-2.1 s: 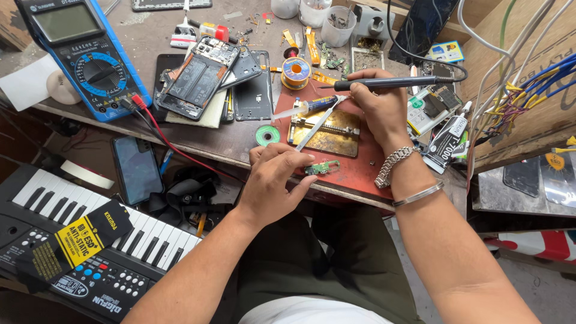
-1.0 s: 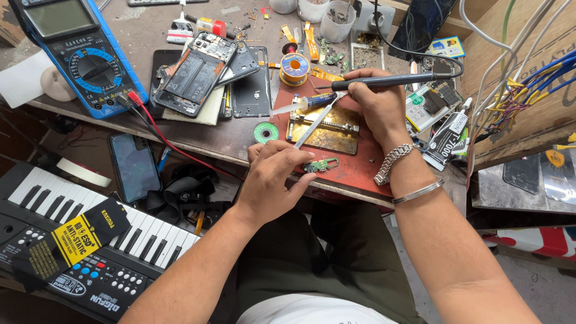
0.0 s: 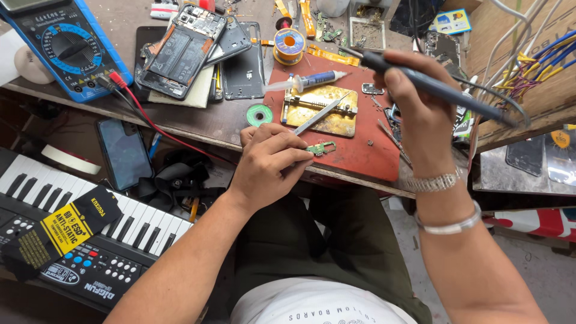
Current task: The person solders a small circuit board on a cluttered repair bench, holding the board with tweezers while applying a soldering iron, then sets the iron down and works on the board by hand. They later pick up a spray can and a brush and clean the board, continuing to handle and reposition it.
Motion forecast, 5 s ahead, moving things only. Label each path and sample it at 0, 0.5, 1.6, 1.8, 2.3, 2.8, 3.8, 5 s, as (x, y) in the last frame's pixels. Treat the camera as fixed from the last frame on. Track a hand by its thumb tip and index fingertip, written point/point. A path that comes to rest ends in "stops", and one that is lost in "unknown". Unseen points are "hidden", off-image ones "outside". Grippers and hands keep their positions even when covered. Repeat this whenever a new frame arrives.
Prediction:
blue-gray soldering iron: (423, 82) (402, 184) (397, 186) (397, 186) (397, 185) (396, 185) (398, 185) (390, 188)
right hand: (390, 76)/(391, 59) (360, 172)/(371, 166) (355, 170)/(366, 164) (355, 170)/(365, 164) (355, 170)/(364, 165) (355, 169)/(365, 164) (357, 168)/(367, 164) (350, 172)/(361, 168)

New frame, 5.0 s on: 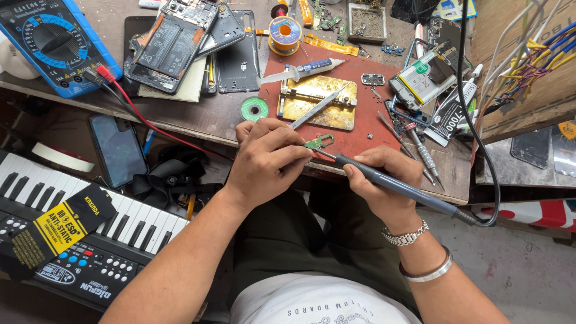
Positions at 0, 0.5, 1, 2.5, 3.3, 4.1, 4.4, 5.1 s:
blue-gray soldering iron: (391, 184) (390, 184) (387, 183) (395, 183) (400, 181) (403, 179) (398, 179) (396, 177)
right hand: (349, 167)/(360, 163) (348, 168)/(361, 163) (346, 168)/(358, 162) (352, 165)/(363, 161) (359, 163)/(370, 160) (361, 164)/(372, 158) (356, 162)/(366, 157) (354, 160)/(364, 158)

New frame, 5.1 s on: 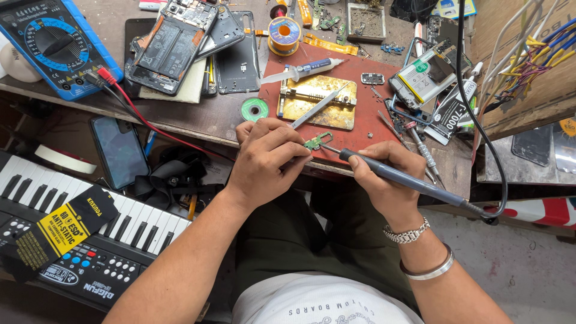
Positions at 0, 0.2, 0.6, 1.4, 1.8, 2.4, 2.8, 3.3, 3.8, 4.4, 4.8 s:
blue-gray soldering iron: (397, 176) (397, 176) (398, 176) (398, 175) (403, 174) (415, 168) (411, 170) (410, 170) (421, 163) (424, 165) (424, 166)
metal tweezers: (316, 108) (316, 108) (316, 108) (316, 108) (316, 108) (316, 108) (316, 108) (316, 108) (316, 108) (319, 79) (286, 134)
left hand: (308, 158)/(304, 157) (308, 158)/(304, 157) (307, 158)/(303, 156) (308, 158)/(303, 157) (308, 158)/(303, 158) (306, 145)/(302, 145) (304, 148)/(304, 136) (303, 149)/(307, 133) (305, 139)/(306, 129) (315, 95)/(318, 89) (292, 142)/(298, 110)
right hand: (355, 159)/(364, 157) (354, 159)/(363, 156) (354, 157)/(364, 155) (354, 157)/(364, 155) (360, 156)/(370, 155) (377, 155)/(384, 152) (372, 157)/(379, 153) (368, 157)/(377, 154) (382, 147)/(389, 143) (380, 150)/(386, 146) (380, 152)/(386, 147)

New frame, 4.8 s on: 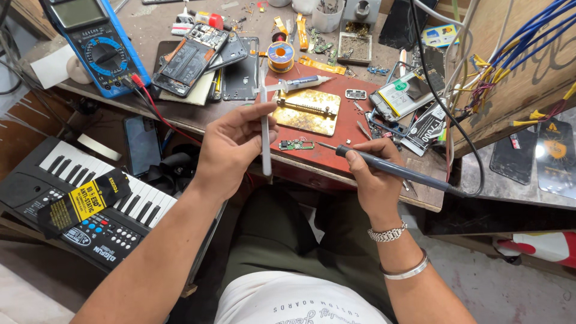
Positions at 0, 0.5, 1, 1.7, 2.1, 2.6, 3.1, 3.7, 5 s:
blue-gray soldering iron: (390, 168) (389, 168) (384, 169) (358, 168) stops
metal tweezers: (265, 131) (259, 116) (264, 128) stops
left hand: (267, 135)/(273, 109) (270, 120)/(276, 115) (275, 128)/(276, 124) (277, 129)/(276, 124) stops
right hand: (351, 154)/(357, 150) (351, 154)/(359, 150) (348, 154)/(358, 150) (323, 149)/(327, 141) stops

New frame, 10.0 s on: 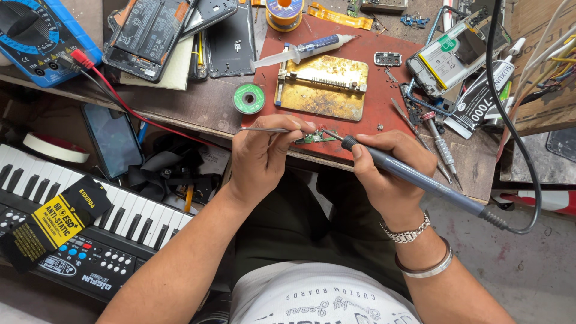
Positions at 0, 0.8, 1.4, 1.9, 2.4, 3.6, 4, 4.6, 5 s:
blue-gray soldering iron: (406, 174) (408, 175) (420, 159) (421, 163) (423, 162) (409, 166) (410, 167) (405, 174) (403, 175)
metal tweezers: (275, 131) (262, 125) (262, 76) (294, 99) (284, 111) (269, 136) stops
left hand: (299, 131)/(296, 125) (287, 126)/(285, 120) (277, 116)/(278, 123) (307, 146)/(285, 124) (304, 147)/(281, 133) (293, 136)/(279, 132) stops
right hand: (358, 145)/(364, 137) (361, 145)/(369, 136) (377, 136)/(395, 123) (380, 141)/(395, 127) (382, 142)/(396, 129) (364, 144)/(383, 132) (364, 147)/(381, 136) (355, 154)/(364, 148) (354, 154)/(364, 148)

